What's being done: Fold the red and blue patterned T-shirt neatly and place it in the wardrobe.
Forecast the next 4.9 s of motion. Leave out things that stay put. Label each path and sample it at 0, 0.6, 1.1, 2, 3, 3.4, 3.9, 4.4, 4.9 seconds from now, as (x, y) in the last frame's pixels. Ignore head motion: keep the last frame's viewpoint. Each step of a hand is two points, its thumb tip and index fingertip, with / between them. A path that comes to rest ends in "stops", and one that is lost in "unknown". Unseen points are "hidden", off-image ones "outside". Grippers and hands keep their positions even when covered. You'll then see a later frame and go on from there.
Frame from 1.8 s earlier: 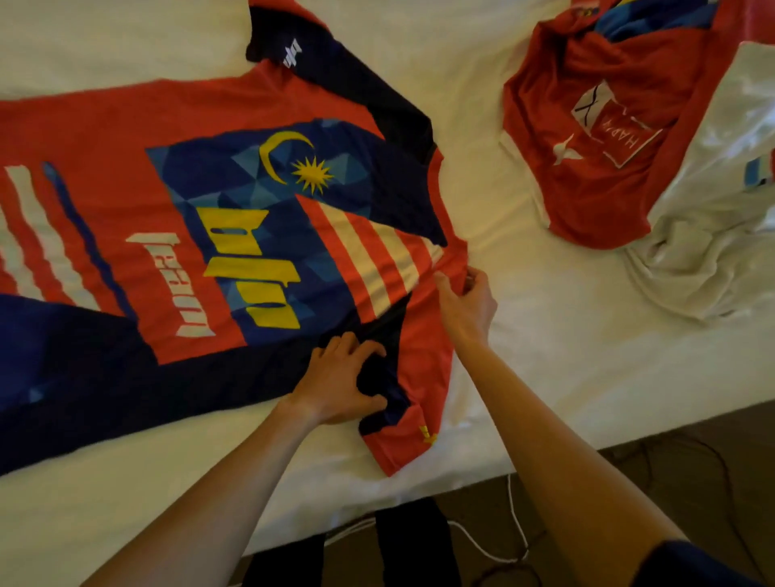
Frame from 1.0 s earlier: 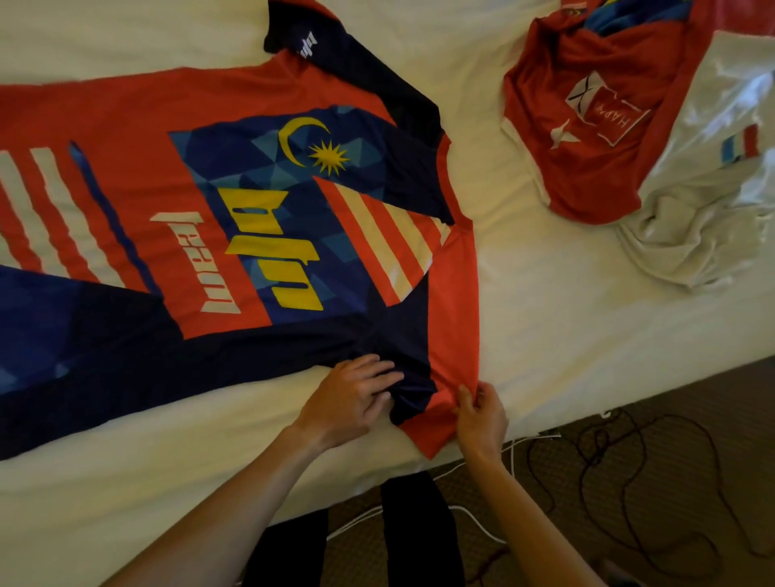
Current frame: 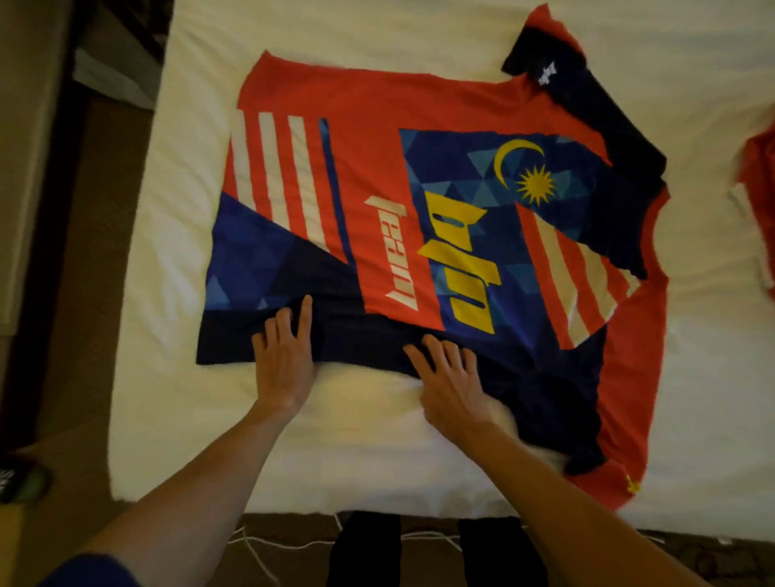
red and blue patterned T-shirt: (426, 240) (411, 260) (411, 244) (429, 221) (433, 234) (432, 230) (436, 244) (434, 246) (439, 214)
left hand: (298, 360)/(300, 304) (282, 388)/(267, 311) (479, 154)/(478, 131) (497, 158)/(497, 124) (498, 156)/(497, 124) (484, 179)/(465, 148) (498, 360)/(492, 319) (453, 372)/(459, 340) (454, 270)/(453, 264)
right hand: (436, 406)/(417, 358) (412, 374)/(382, 340) (569, 120)/(593, 83) (574, 53)/(602, 10) (614, 199)/(660, 182) (597, 268)/(639, 250) (543, 402)/(573, 359) (621, 428)/(602, 412) (643, 225)/(643, 198)

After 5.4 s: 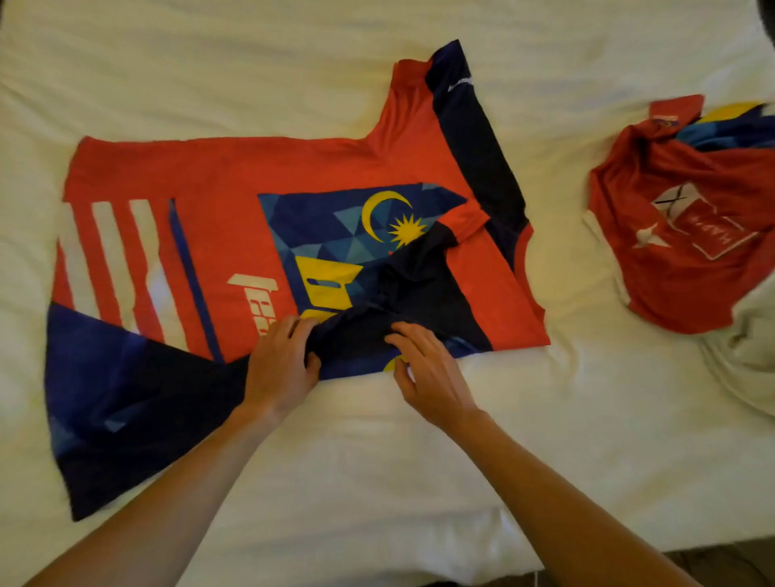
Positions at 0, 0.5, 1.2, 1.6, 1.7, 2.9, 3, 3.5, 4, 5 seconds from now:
red and blue patterned T-shirt: (297, 272) (292, 271) (275, 274) (267, 273) (271, 272) (284, 263) (284, 264) (298, 266) (357, 282) (292, 320)
left hand: (308, 359)/(315, 328) (126, 400)/(134, 377) (3, 340)/(9, 337) (10, 372)/(11, 362) (12, 370)/(16, 363) (189, 397)/(171, 352) (271, 395)/(268, 381) (393, 356)/(392, 362) (335, 363)/(336, 370) (78, 469)/(94, 453)
right hand: (401, 361)/(391, 338) (312, 385)/(306, 341) (287, 395)/(294, 348) (278, 397)/(292, 349) (276, 389)/(288, 344) (403, 389)/(412, 354) (441, 385)/(459, 365) (517, 343)/(516, 341) (528, 376)/(524, 377) (253, 442)/(251, 442)

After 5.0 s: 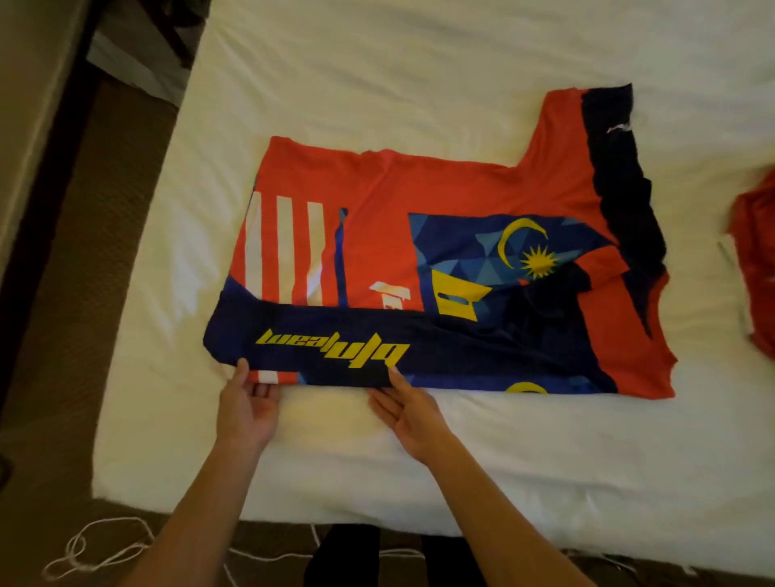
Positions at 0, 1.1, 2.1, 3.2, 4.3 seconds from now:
red and blue patterned T-shirt: (434, 278) (461, 278) (456, 281) (463, 279) (442, 285)
left hand: (250, 360)/(254, 352) (526, 376)/(520, 388) (550, 256)/(538, 278) (525, 335)/(539, 337) (475, 186)/(475, 169)
right hand: (385, 374)/(379, 375) (608, 362)/(604, 341) (616, 266)/(639, 240) (606, 360)/(597, 350) (560, 158)/(573, 108)

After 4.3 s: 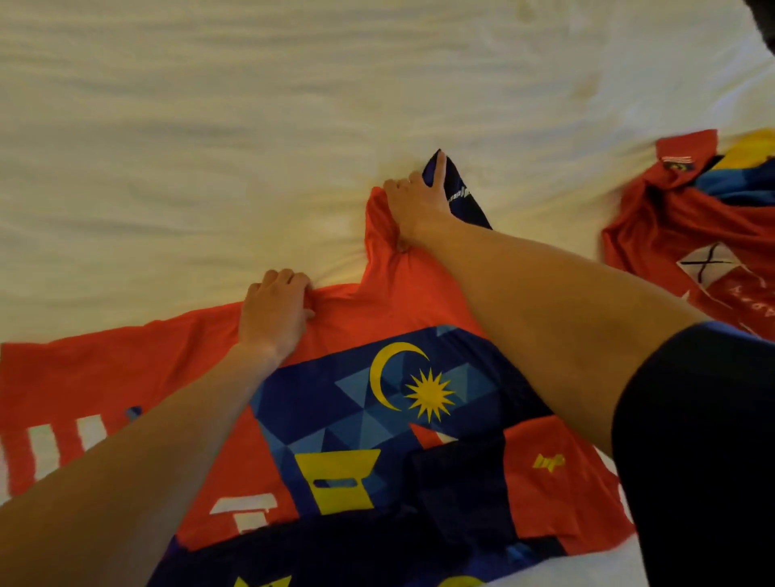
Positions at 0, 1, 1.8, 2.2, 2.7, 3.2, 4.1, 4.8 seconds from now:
red and blue patterned T-shirt: (303, 454) (309, 495) (310, 501) (293, 524) (287, 540) (292, 536) (283, 526) (313, 537)
left hand: (311, 309)/(305, 289) (310, 452)/(320, 443) (77, 427)/(99, 404) (5, 531)/outside outside (208, 543)/(196, 490) (399, 545)/(409, 501) (478, 563)/(473, 561)
right hand: (401, 242)/(397, 182) (500, 515)/(491, 497) (312, 430)/(294, 397) (334, 469)/(322, 464) (337, 486)/(329, 476) (283, 544)/(289, 468) (503, 550)/(474, 493) (563, 540)/(553, 543)

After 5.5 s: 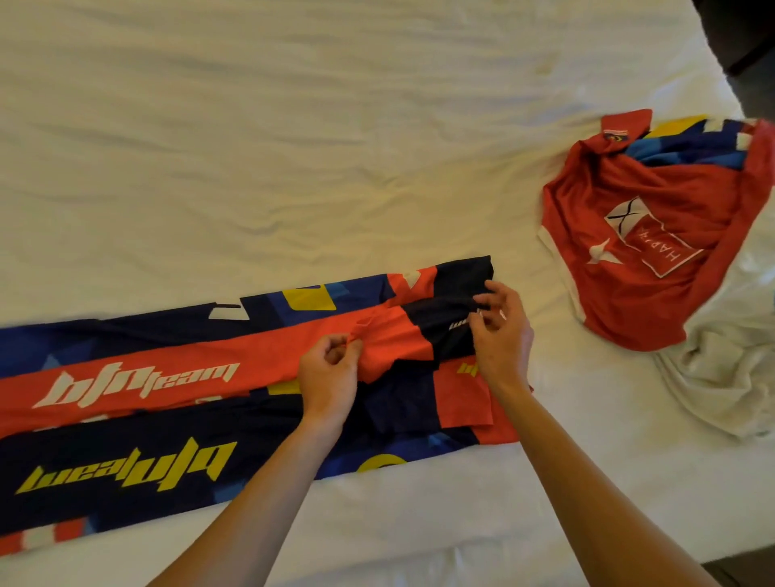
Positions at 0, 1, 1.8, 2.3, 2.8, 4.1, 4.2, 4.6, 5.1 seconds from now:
red and blue patterned T-shirt: (248, 390) (259, 391) (279, 388) (322, 378) (322, 380) (341, 369) (342, 370) (344, 373) (354, 416)
left hand: (356, 340)/(356, 344) (33, 376)/(24, 341) (195, 286)/(156, 310) (211, 302)/(214, 301) (105, 370)/(167, 336) (374, 265)/(374, 266) (377, 268)/(376, 256) (314, 302)/(304, 301) (262, 429)/(248, 433)
right hand: (476, 317)/(486, 285) (174, 455)/(172, 409) (193, 451)/(193, 436) (280, 465)/(279, 470) (103, 497)/(156, 462) (456, 421)/(459, 405) (458, 424)/(476, 421) (319, 455)/(323, 453) (439, 445)/(446, 452)

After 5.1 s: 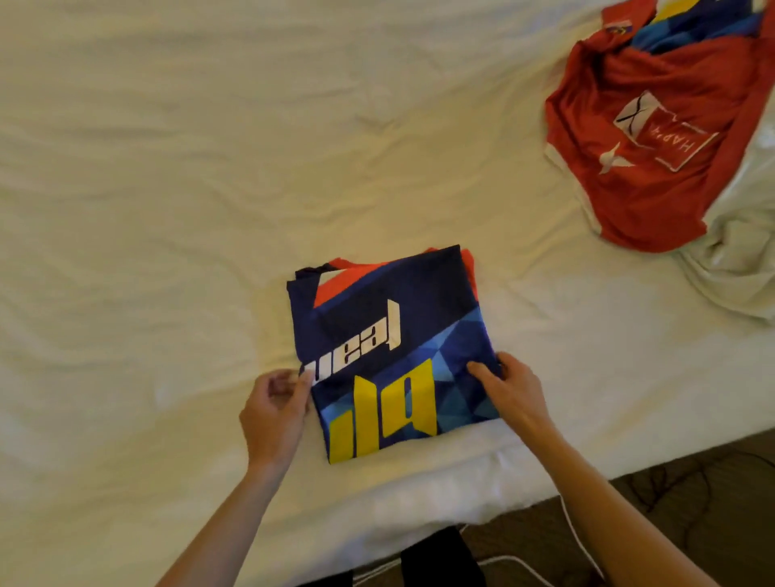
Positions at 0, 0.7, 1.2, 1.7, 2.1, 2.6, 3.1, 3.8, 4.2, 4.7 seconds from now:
red and blue patterned T-shirt: (390, 351) (397, 348) (402, 349) (556, 225) (451, 266) (341, 373) (341, 374) (344, 360) (347, 367) (353, 371)
left hand: (311, 372)/(299, 378) (310, 284)/(292, 278) (434, 300)/(422, 270) (531, 160)/(542, 149) (353, 247)/(369, 220) (233, 337)/(236, 313) (263, 323)/(258, 331) (257, 390)/(260, 411) (262, 404)/(262, 430) (265, 424)/(269, 436)
right hand: (472, 366)/(480, 371) (472, 309)/(478, 314) (464, 394)/(477, 394) (612, 291)/(621, 259) (446, 353)/(443, 334) (276, 451)/(277, 421) (426, 326)/(435, 337) (441, 344)/(434, 367) (434, 374)/(438, 387) (450, 400)/(459, 434)

